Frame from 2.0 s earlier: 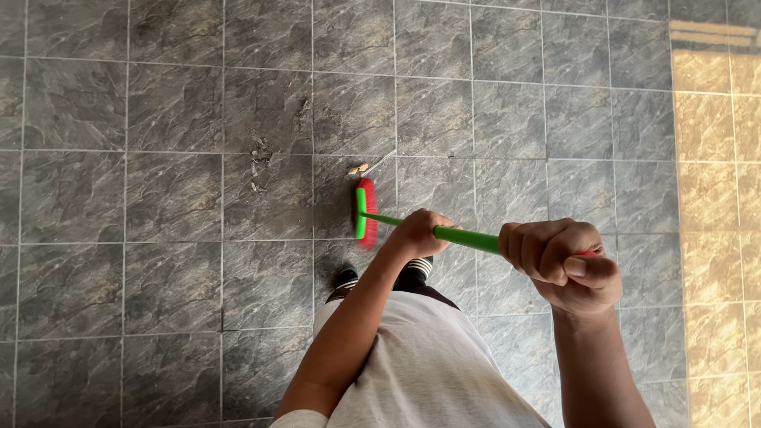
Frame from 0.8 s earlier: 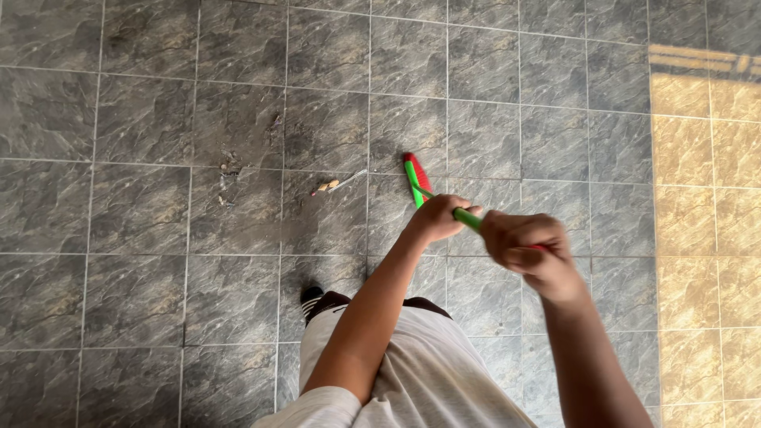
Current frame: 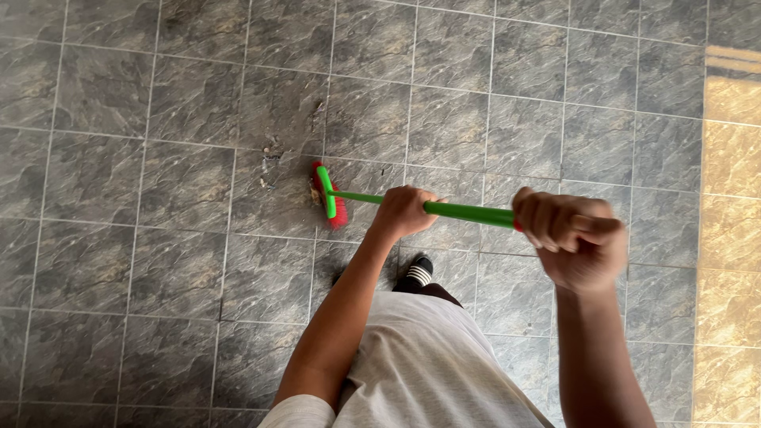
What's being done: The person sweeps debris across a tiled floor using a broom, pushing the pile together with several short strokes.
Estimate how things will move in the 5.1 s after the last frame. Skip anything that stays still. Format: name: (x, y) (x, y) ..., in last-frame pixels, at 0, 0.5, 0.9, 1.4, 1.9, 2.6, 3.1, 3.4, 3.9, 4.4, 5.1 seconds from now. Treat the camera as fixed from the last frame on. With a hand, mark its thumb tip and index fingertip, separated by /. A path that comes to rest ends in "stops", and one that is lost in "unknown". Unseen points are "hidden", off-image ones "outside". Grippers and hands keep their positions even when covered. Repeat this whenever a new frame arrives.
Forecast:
green broom with red bristles: (434, 208) (432, 263) (361, 281) (366, 292) (394, 321) (384, 320) (404, 333) (372, 320) (412, 330) (392, 314) (435, 312)
tan dry leaf scrap: (314, 193) (290, 208) stops
left hand: (444, 203)/(424, 220) (474, 252)/(456, 272) (398, 266)/(381, 281) (410, 271)/(392, 290) (433, 309)/(414, 323) (420, 296)/(401, 311) (439, 322)/(420, 328) (405, 299)/(387, 306) (443, 314)/(437, 320) (418, 294)/(407, 297) (457, 308)/(447, 309)
right hand: (586, 213)/(572, 248) (524, 336)/(536, 356) (389, 372)/(404, 377) outside (434, 420)/outside outside outside outside (449, 427)/outside (418, 400)/(438, 409) (458, 370)/(474, 404)

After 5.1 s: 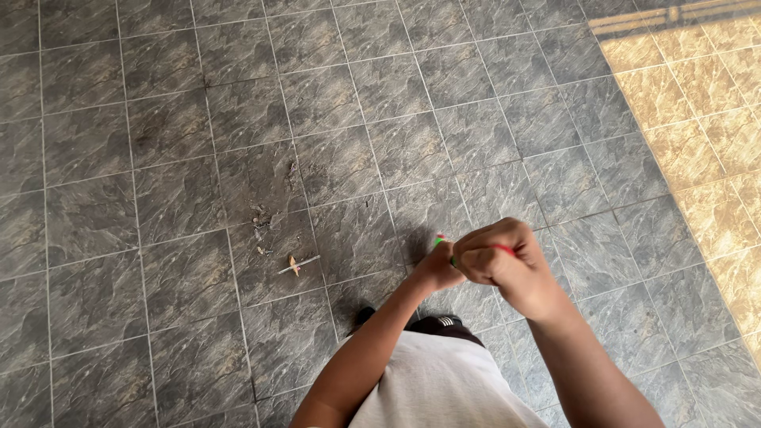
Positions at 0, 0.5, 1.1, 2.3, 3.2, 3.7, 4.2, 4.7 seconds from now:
green broom with red bristles: (453, 260) (439, 251) (568, 202) (445, 153) (457, 114) (433, 125) (493, 90) (467, 124)
left hand: (474, 269)/(465, 275) (450, 249)/(437, 263) (569, 207)/(556, 225) (451, 159)/(442, 181) (468, 126)/(464, 148) (435, 136)/(433, 159) (506, 103)/(500, 127) (472, 134)/(470, 155)
right hand: (482, 253)/(506, 278) (530, 267)/(539, 275) (717, 186)/(730, 204) (568, 98)/(573, 117) (553, 23)/(557, 48) (529, 45)/(537, 67) (592, 9)/(597, 21) (581, 52)/(581, 71)

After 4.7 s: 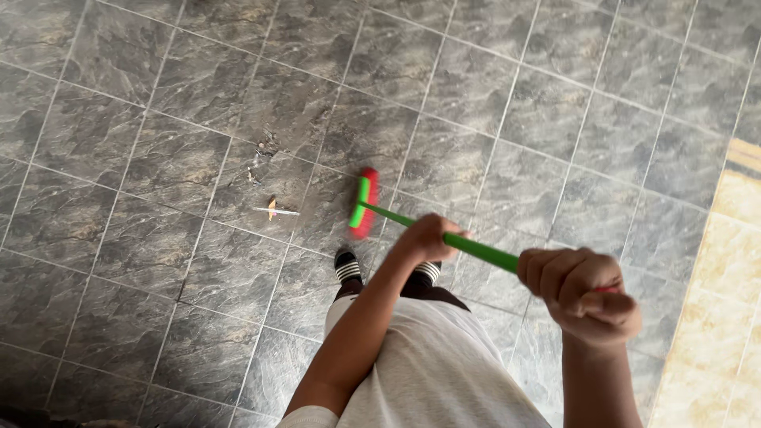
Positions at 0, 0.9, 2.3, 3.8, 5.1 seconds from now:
green broom with red bristles: (452, 240) (576, 246) (576, 258) (608, 269) (534, 123)
left hand: (468, 234)/(454, 252) (582, 261)/(581, 261) (590, 265)/(563, 276) (613, 273)/(573, 285) (538, 136)/(515, 153)
right hand: (590, 305)/(581, 313) (631, 286)/(636, 301) outside outside (718, 120)/(715, 135)

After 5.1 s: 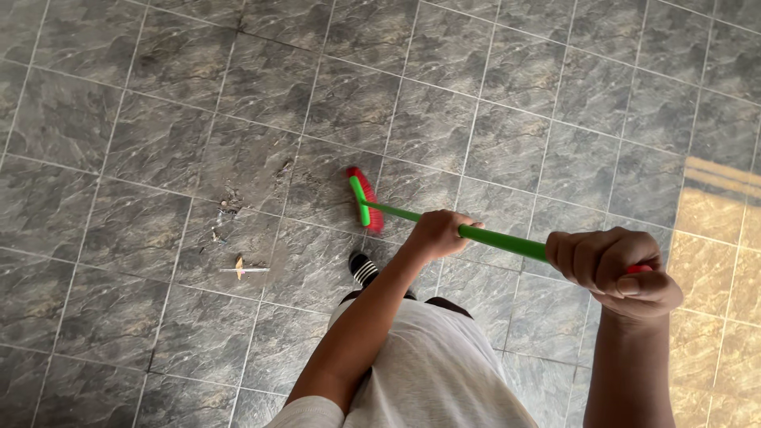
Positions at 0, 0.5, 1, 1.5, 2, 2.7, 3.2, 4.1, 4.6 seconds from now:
green broom with red bristles: (468, 232) (427, 199) (544, 176) (470, 183) (489, 183) (471, 208) (420, 214) (406, 237) (439, 226)
left hand: (481, 226)/(462, 239) (445, 188)/(431, 213) (557, 187)/(538, 201) (471, 193)/(465, 204) (499, 175)/(475, 201) (482, 204)/(479, 220) (429, 205)/(420, 225) (426, 226)/(419, 244) (438, 214)/(429, 234)
right hand: (624, 285)/(626, 289) (618, 180)/(618, 210) (676, 182)/(718, 193) (628, 156)/(623, 178) (725, 126)/(701, 175) (602, 226)/(605, 236) (585, 219)/(584, 249) (516, 279)/(523, 280) (595, 243)/(604, 255)

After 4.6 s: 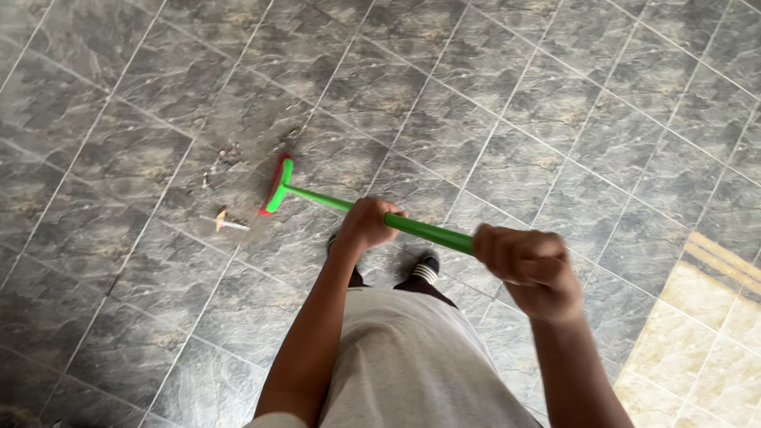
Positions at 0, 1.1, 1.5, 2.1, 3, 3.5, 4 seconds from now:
green broom with red bristles: (395, 221) (581, 221) (481, 155) (450, 110) (421, 143) (586, 166) (602, 210)
left hand: (407, 213)/(393, 231) (578, 235)/(566, 238) (481, 170)/(474, 182) (467, 127)/(463, 142) (433, 154)/(427, 169) (590, 180)/(577, 196) (583, 233)/(577, 235)
right hand: (525, 272)/(534, 287) (737, 303)/(725, 307) (636, 180)/(635, 190) (675, 73)/(685, 106) (571, 131)/(574, 151) outside (754, 238)/(754, 255)

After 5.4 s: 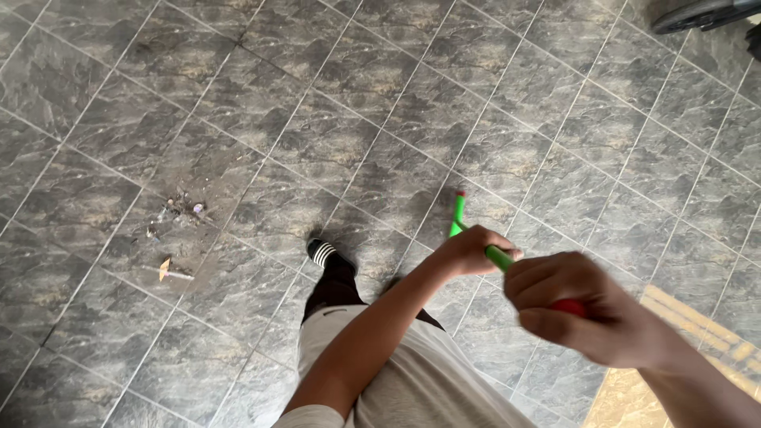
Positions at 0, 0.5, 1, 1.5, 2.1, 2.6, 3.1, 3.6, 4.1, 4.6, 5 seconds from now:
green broom with red bristles: (493, 253) (425, 190) (345, 163) (450, 114) (540, 116) (456, 87) (320, 53) outside (214, 3) outside outside
left hand: (520, 255)/(514, 263) (455, 204)/(439, 220) (371, 173)/(371, 185) (468, 133)/(466, 144) (553, 144)/(539, 158) (467, 118)/(463, 127) (353, 75)/(350, 95) (357, 21)/(356, 53) (276, 20)/(282, 41) (222, 24)/(225, 25) outside
right hand: (525, 323)/(569, 327) (513, 224)/(537, 229) (444, 161)/(460, 170) (672, 26)/(684, 59) (595, 96)/(600, 109) (595, 34)/(595, 54) outside outside outside outside outside

